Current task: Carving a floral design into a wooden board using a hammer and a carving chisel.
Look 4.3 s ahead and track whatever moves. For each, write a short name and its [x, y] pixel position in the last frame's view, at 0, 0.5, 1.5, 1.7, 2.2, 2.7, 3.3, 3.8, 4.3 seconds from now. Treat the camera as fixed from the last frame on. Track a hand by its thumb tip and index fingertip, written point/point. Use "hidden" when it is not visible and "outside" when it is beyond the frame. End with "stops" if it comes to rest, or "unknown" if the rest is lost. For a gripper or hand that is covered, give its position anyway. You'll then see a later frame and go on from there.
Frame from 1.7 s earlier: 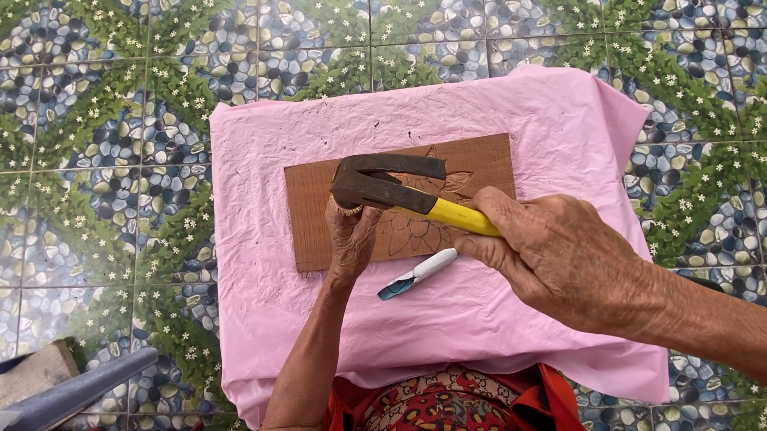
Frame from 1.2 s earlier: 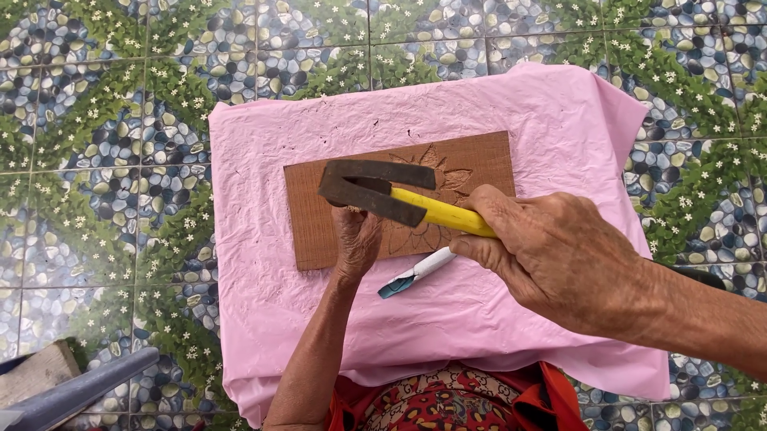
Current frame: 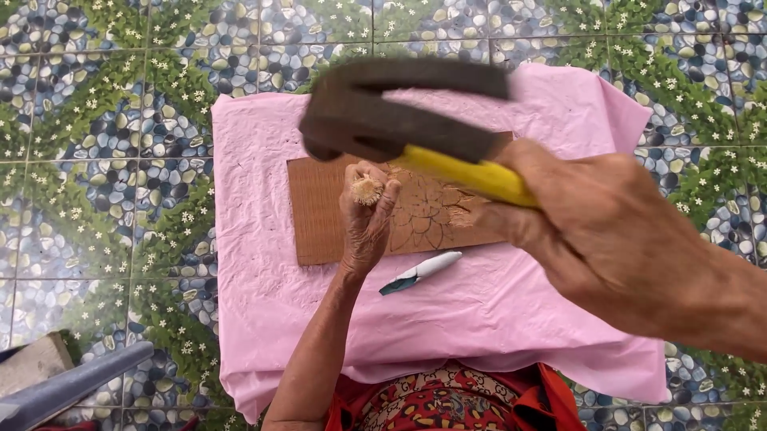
claw hammer with yellow and black handle: [467, 175] [437, 181] [451, 205] [481, 217] [516, 224] [507, 228] [500, 234] [495, 235] [461, 218]
wooden-handled carving chisel: [367, 193] [371, 200] [341, 187] [334, 184] [339, 189] [342, 185] [341, 190] [343, 191] hidden
left hand: [393, 179]/[387, 188] [396, 188]/[390, 208] [385, 184]/[383, 174] [370, 181]/[363, 181] [368, 178]/[357, 178] [380, 182]/[369, 176] [380, 183]/[370, 187] [381, 185]/[365, 189] [406, 194]/[382, 187]
right hand: [489, 216]/[493, 195] [461, 223]/[478, 195] [460, 236]/[488, 217] [476, 246]/[512, 230] [513, 252]/[496, 192] [502, 258]/[526, 243] [499, 265]/[525, 252] [497, 267]/[530, 255] [464, 240]/[499, 228]

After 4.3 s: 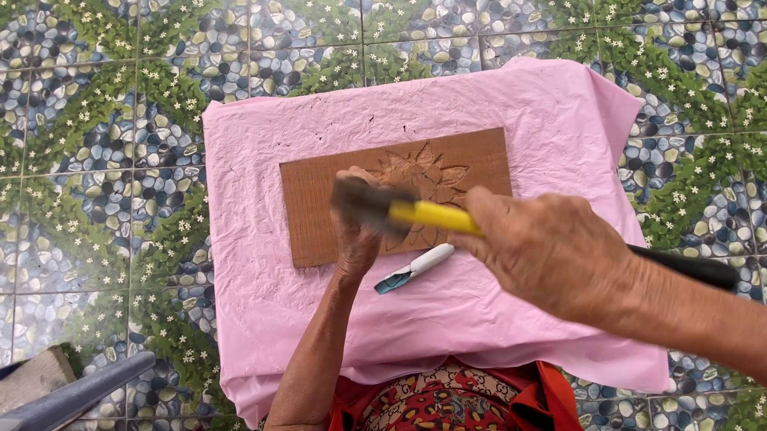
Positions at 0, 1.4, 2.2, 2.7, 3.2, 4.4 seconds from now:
claw hammer with yellow and black handle: [449, 218] [429, 198] [447, 204] [443, 193] [499, 219] [531, 211]
left hand: [395, 196]/[370, 189] [383, 193]/[376, 176] [388, 194]/[375, 168] [384, 185]/[383, 164] [382, 191]/[378, 179] [391, 180]/[383, 183]
right hand: [453, 239]/[487, 226] [444, 226]/[476, 214] [451, 232]/[479, 207] [455, 223]/[450, 188] [557, 235]/[514, 245] [526, 232]/[512, 247]

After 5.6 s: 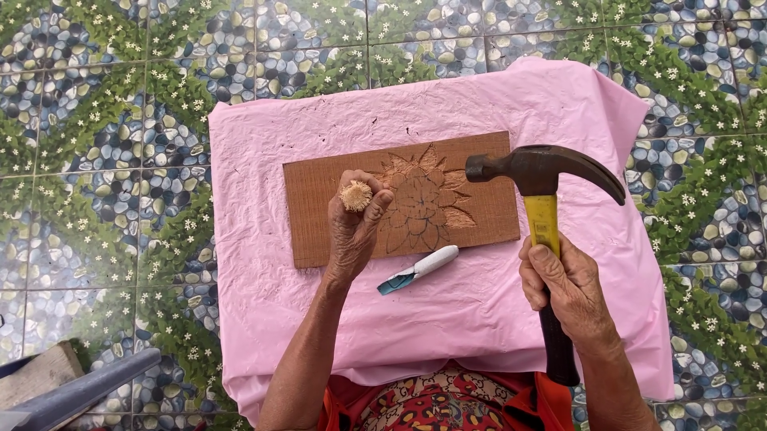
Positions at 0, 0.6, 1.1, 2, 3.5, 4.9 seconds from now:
claw hammer with yellow and black handle: [543, 227] [537, 229] [530, 229] [491, 228] [517, 236] [540, 245]
wooden-handled carving chisel: [357, 196] [358, 197] [361, 200] [375, 203] [311, 199] [276, 255]
wooden board with floral carving: [400, 200] [400, 200] [400, 200] [400, 200] [400, 200] [396, 223]
left hand: [389, 189]/[380, 193] [392, 189]/[382, 192] [395, 192]/[385, 196] [396, 199]/[392, 190] [331, 186]/[325, 188] [293, 254]/[291, 237]
right hand: [536, 245]/[521, 255] [530, 246]/[516, 256] [525, 247]/[511, 259] [485, 263]/[500, 233] [512, 250]/[501, 256] [530, 254]/[522, 244]

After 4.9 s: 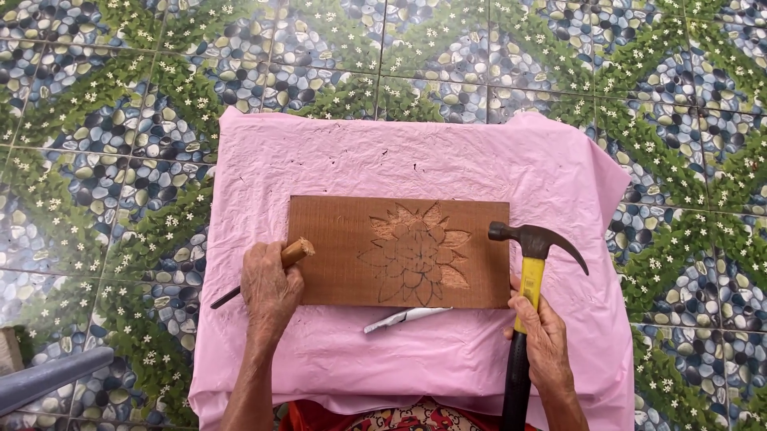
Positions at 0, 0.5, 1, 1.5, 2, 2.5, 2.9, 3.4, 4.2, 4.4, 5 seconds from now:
claw hammer with yellow and black handle: [529, 291] [548, 273] [551, 275] [510, 273] stops
wooden-handled carving chisel: [270, 266] [289, 231] [291, 219] [346, 188] [366, 176] [368, 173] [370, 187] [373, 191] [384, 189] [385, 190] [391, 187]
wooden board with floral carving: [398, 251] [417, 226] stops
left hand: [287, 267]/[287, 250] [304, 234]/[304, 225] [311, 210]/[308, 210] [330, 182]/[351, 170] [353, 169]/[361, 157] [348, 166]/[369, 151] [384, 167]/[377, 178] [389, 163]/[377, 184] [409, 171]/[397, 177] [412, 170]/[401, 181] [419, 174]/[413, 179]
right hand: [519, 298]/[511, 287] [537, 280]/[531, 266] [540, 282]/[530, 281] [503, 280]/[492, 286] stops

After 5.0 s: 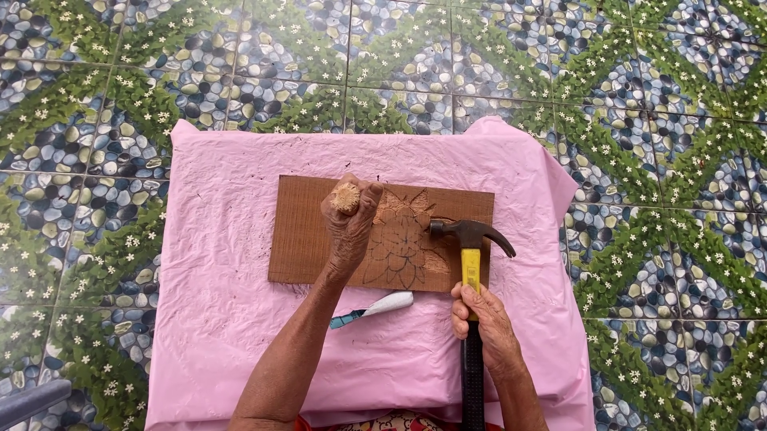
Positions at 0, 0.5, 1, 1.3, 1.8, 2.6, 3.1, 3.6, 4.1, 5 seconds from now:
claw hammer with yellow and black handle: [471, 277] [471, 277] [470, 277] [470, 277] [470, 277] [472, 273] [480, 250] [476, 241] [497, 241] [490, 247]
wooden-handled carving chisel: [349, 201] [363, 197] [363, 197] [358, 198] [360, 199] [370, 205] [384, 209] [385, 211] [364, 210] [374, 213]
left hand: [375, 188]/[371, 192] [388, 191]/[380, 192] [394, 186]/[382, 199] [390, 185]/[382, 194] [390, 187]/[383, 199] [399, 195]/[389, 203] [409, 209]/[401, 195] [410, 213]/[391, 214] [396, 208]/[386, 212] [403, 212]/[394, 206]
right hand: [464, 289]/[453, 292] [464, 288]/[453, 292] [464, 288]/[454, 293] [463, 288]/[454, 293] [463, 288]/[455, 293] [462, 286]/[456, 291] [468, 273]/[469, 242] [474, 265]/[478, 232] [491, 268]/[506, 274] [483, 269]/[494, 266]

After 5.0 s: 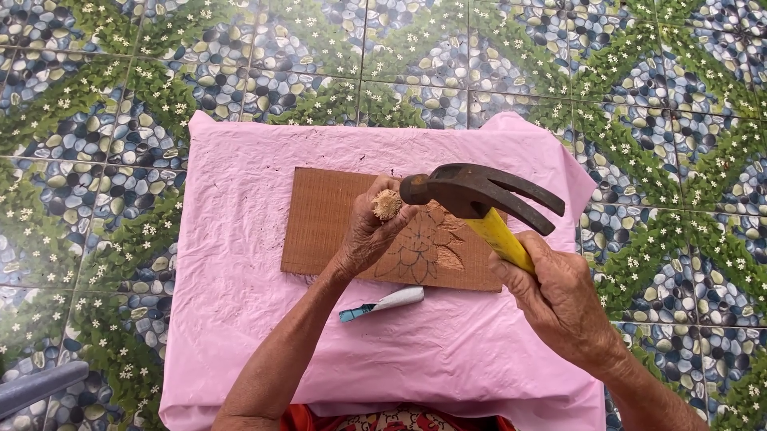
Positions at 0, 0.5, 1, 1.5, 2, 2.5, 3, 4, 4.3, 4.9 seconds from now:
claw hammer with yellow and black handle: [503, 243] [501, 243] [496, 244] [489, 252] [489, 254] [489, 258] [493, 259] [480, 276] stops
wooden-handled carving chisel: [386, 206] [387, 209] [392, 205] [374, 202] [375, 203] [376, 203] [377, 201] [365, 202] [363, 202] [358, 196]
left hand: [416, 206]/[407, 200] [417, 207]/[415, 200] [418, 209]/[411, 209] [409, 209]/[399, 197] [409, 209]/[400, 200] [410, 210]/[400, 201] [408, 208]/[398, 201] [402, 192]/[378, 206] [401, 191]/[378, 207] [392, 193]/[381, 200]
right hand: [496, 265]/[507, 263] [494, 266]/[504, 260] [489, 273]/[494, 231] [479, 273]/[482, 232] [478, 274]/[480, 232] [480, 274]/[479, 229] [484, 275]/[494, 261] [473, 289]/[466, 295] stops

